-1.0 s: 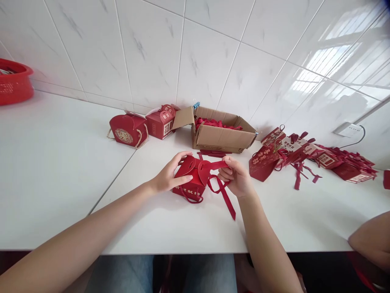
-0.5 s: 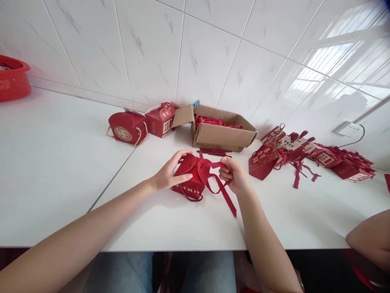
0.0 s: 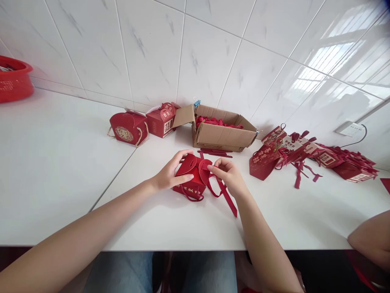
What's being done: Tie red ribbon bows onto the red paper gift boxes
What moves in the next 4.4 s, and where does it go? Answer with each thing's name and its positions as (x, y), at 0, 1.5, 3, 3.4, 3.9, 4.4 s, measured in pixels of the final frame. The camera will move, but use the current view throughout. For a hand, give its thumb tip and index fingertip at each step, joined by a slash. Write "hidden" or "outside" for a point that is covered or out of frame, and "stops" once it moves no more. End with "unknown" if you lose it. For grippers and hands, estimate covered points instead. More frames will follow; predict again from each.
small square red gift box: (191, 177) (194, 193) (193, 188) (189, 173) (194, 174) (196, 175)
red satin ribbon: (218, 181) (215, 184) (201, 173) (202, 158) (193, 203) (183, 163)
left hand: (193, 175)/(194, 153) (187, 170)/(199, 157) (204, 125)/(198, 131) (202, 104)/(197, 114) (191, 182)/(184, 179) (157, 171)/(158, 162)
right hand: (208, 166)/(217, 171) (208, 179)/(201, 176) (209, 186)/(204, 159) (197, 173)/(204, 166) (212, 157)/(207, 166) (223, 156)/(224, 156)

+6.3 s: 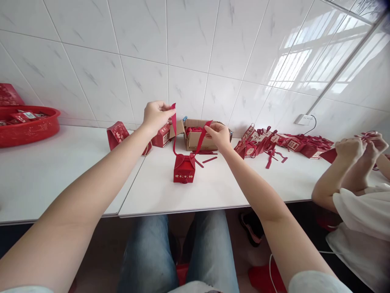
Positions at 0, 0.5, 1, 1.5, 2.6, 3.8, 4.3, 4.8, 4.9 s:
red satin ribbon: (191, 155) (190, 154) (191, 152) (193, 149) (194, 143) (192, 138) (187, 158) (186, 164) (186, 164)
left hand: (176, 111)/(172, 112) (182, 113)/(180, 114) (188, 110)/(184, 109) (195, 113)/(193, 110) (193, 121)/(191, 121) (195, 123)/(194, 125) (156, 142)/(152, 144) unknown
right hand: (205, 125)/(208, 129) (203, 115)/(204, 117) (202, 114)/(202, 116) (197, 115)/(198, 117) (192, 116)/(191, 120) (197, 128)/(193, 129) (223, 162)/(221, 164) (227, 158)/(225, 154) (212, 152)/(211, 150)

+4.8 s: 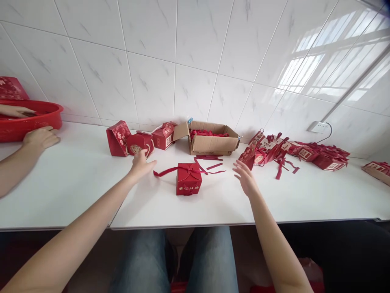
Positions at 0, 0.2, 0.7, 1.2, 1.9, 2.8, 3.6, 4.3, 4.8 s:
small square red gift box: (188, 180) (188, 180) (188, 180) (188, 180) (188, 180) (188, 180) (188, 180) (188, 180) (201, 183)
red satin ribbon: (190, 170) (190, 170) (189, 169) (191, 170) (192, 172) (203, 171) (203, 168) (202, 169) (199, 170)
right hand: (236, 167)/(233, 162) (220, 160)/(218, 157) (197, 168)/(203, 177) (200, 170)/(207, 175) unknown

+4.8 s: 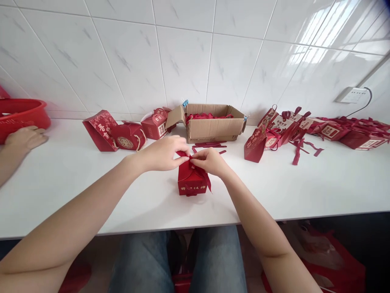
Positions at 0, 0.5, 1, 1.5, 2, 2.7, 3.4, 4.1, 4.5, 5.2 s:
small square red gift box: (193, 178) (190, 175) (189, 176) (187, 176) (188, 177) (187, 178) (184, 174) stops
left hand: (188, 158)/(187, 160) (192, 149)/(188, 152) (190, 154)/(188, 159) (191, 160)/(189, 159) (191, 160)/(189, 160) (190, 161)/(189, 161) (186, 161)/(189, 161) stops
right hand: (193, 162)/(192, 166) (190, 158)/(192, 166) (189, 160)/(188, 153) (190, 159)/(190, 159) (189, 161)/(190, 163) (189, 162)/(190, 169) (190, 161)/(188, 162) (194, 161)/(191, 158) (197, 160)/(190, 153) (193, 161)/(185, 158)

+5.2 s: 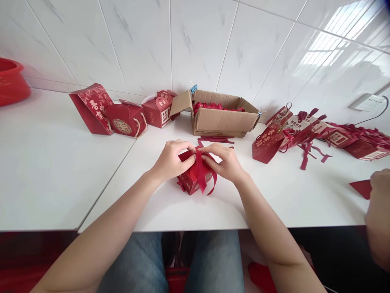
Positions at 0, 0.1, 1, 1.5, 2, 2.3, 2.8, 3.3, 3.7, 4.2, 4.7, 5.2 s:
left hand: (193, 156)/(195, 157) (194, 156)/(194, 158) (191, 153)/(198, 156) (193, 157)/(197, 158) (193, 157)/(197, 156) (191, 154)/(194, 155) (185, 151)/(188, 153) (190, 155)/(192, 157) (186, 157)/(189, 159) (194, 152)/(189, 159) stops
right hand: (205, 157)/(196, 153) (205, 157)/(196, 155) (211, 161)/(196, 169) (212, 160)/(197, 166) (211, 159)/(199, 159) (212, 161)/(195, 165) (209, 164)/(194, 170) (213, 158)/(201, 155) (215, 159)/(198, 162) (217, 159)/(200, 161) (213, 160)/(201, 154) (214, 161)/(201, 163)

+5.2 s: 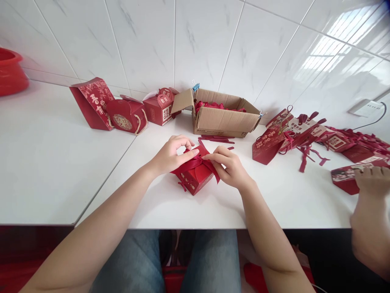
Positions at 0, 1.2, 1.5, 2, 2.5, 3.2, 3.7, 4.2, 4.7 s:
small square red gift box: (194, 172) (192, 170) (193, 169) (195, 171) (194, 171) (193, 170) (195, 172) (202, 175) (201, 173)
red satin ribbon: (197, 160) (198, 156) (198, 157) (205, 159) (205, 159) (201, 155) (199, 156) (207, 162) (207, 161)
left hand: (197, 152)/(188, 155) (195, 156)/(184, 153) (194, 147)/(188, 149) (202, 156)/(200, 160) (201, 158)/(198, 161) (194, 151)/(190, 153) (197, 156)/(201, 154) (201, 159)/(207, 148) (198, 161)/(198, 157)
right hand: (215, 159)/(202, 160) (214, 158)/(205, 151) (214, 153)/(210, 153) (213, 151)/(212, 155) (213, 151)/(215, 155) (214, 155)/(208, 151) (201, 155)/(202, 153) (207, 150)/(209, 157) (211, 150)/(215, 155)

